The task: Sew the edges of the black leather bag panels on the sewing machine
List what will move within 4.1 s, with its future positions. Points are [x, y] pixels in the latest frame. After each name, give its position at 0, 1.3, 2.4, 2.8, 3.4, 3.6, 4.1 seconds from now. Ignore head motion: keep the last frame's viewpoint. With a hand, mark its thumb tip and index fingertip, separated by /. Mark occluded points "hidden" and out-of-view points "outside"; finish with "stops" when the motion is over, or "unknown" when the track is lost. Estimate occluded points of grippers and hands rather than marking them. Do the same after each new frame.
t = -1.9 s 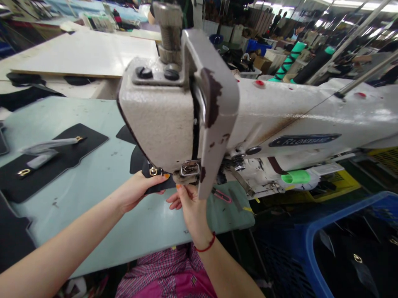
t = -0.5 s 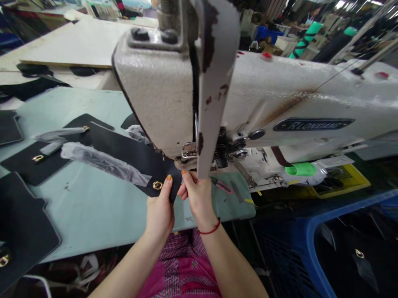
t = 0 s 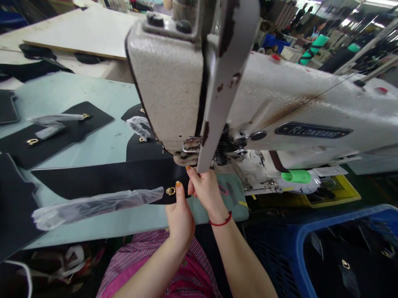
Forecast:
black leather bag panel with wrapped handle: [118, 180] [134, 188] [134, 188] [136, 190] [132, 186] [131, 184] [135, 175]
black leather bag panel with wrapped handle: [144, 145] [153, 112] [169, 79] hidden hidden hidden hidden
pink thread snips: [223, 190] [196, 194] [223, 196] [222, 192] stops
left hand: [181, 184]/[184, 180] [155, 128]/[152, 132] [165, 83]/[169, 83] [146, 238]/[153, 221] [160, 195]/[162, 182] [161, 195]/[160, 186] [161, 182]/[161, 175]
right hand: [188, 167]/[191, 190] [194, 198]/[193, 196] [223, 203]/[222, 196] [194, 183]/[188, 185] [184, 186]/[190, 201] [185, 186]/[191, 201] [184, 174]/[194, 189]

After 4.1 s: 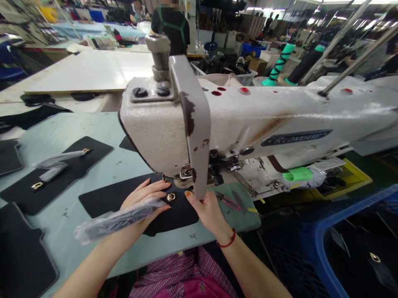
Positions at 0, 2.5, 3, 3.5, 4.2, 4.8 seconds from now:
black leather bag panel with wrapped handle: [140, 202] [134, 204] [138, 201] [154, 191] [145, 194] [145, 197]
right hand: [187, 193]/[200, 205] [189, 206]/[190, 223] [186, 192]/[188, 210] [184, 185]/[184, 201] [188, 186]/[184, 198] [188, 188]/[186, 200]

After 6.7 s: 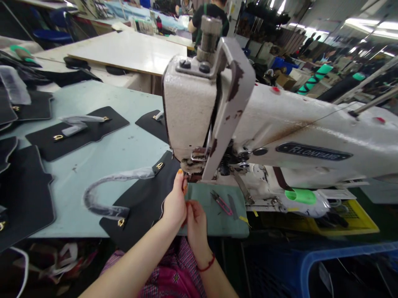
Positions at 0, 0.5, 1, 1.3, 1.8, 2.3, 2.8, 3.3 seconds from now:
black leather bag panel with wrapped handle: [144, 201] [149, 205] [147, 221] [165, 235] [171, 224] [171, 228] [172, 234] [169, 226]
left hand: [182, 171]/[186, 180] [168, 172]/[170, 170] [186, 167]/[183, 162] [192, 173]/[196, 166] [152, 205]/[154, 187] [174, 205]/[173, 196] [174, 205]/[174, 201] [176, 193]/[176, 190]
right hand: [189, 204]/[183, 209] [182, 179]/[172, 182] [179, 180]/[181, 197] [184, 180]/[184, 193] [184, 213]/[181, 218] [184, 219]/[181, 222] [187, 215]/[189, 233] [185, 203]/[190, 219]

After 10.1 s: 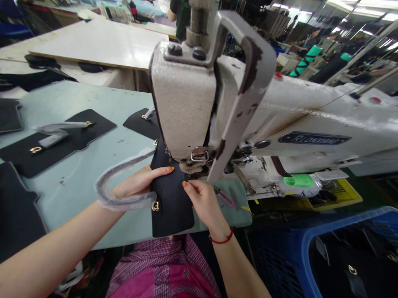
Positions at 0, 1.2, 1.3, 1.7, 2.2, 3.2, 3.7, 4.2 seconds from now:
black leather bag panel with wrapped handle: [170, 184] [172, 181] [173, 180] [176, 183] [179, 186] [175, 178] [173, 172] [163, 174]
right hand: [184, 183]/[184, 197] [185, 180]/[182, 191] [185, 179]/[182, 190] [197, 175]/[198, 181] [196, 175]/[198, 184] [194, 175]/[190, 181] [190, 176]/[195, 192] [186, 197]/[178, 198]

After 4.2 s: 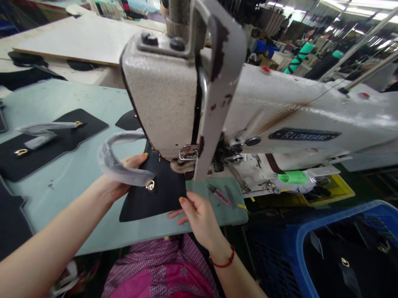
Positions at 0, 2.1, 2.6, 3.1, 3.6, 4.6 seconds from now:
black leather bag panel with wrapped handle: [157, 174] [162, 175] [162, 167] [150, 164] [148, 164] hidden
left hand: [148, 161]/[154, 159] [173, 203]/[172, 214] [173, 190]/[172, 200] [173, 176]/[171, 186] [174, 170]/[168, 179] unknown
right hand: [180, 197]/[172, 198] [182, 200]/[180, 216] [181, 187]/[179, 202] [181, 173]/[176, 186] [180, 186]/[174, 195] [191, 196]/[192, 212]

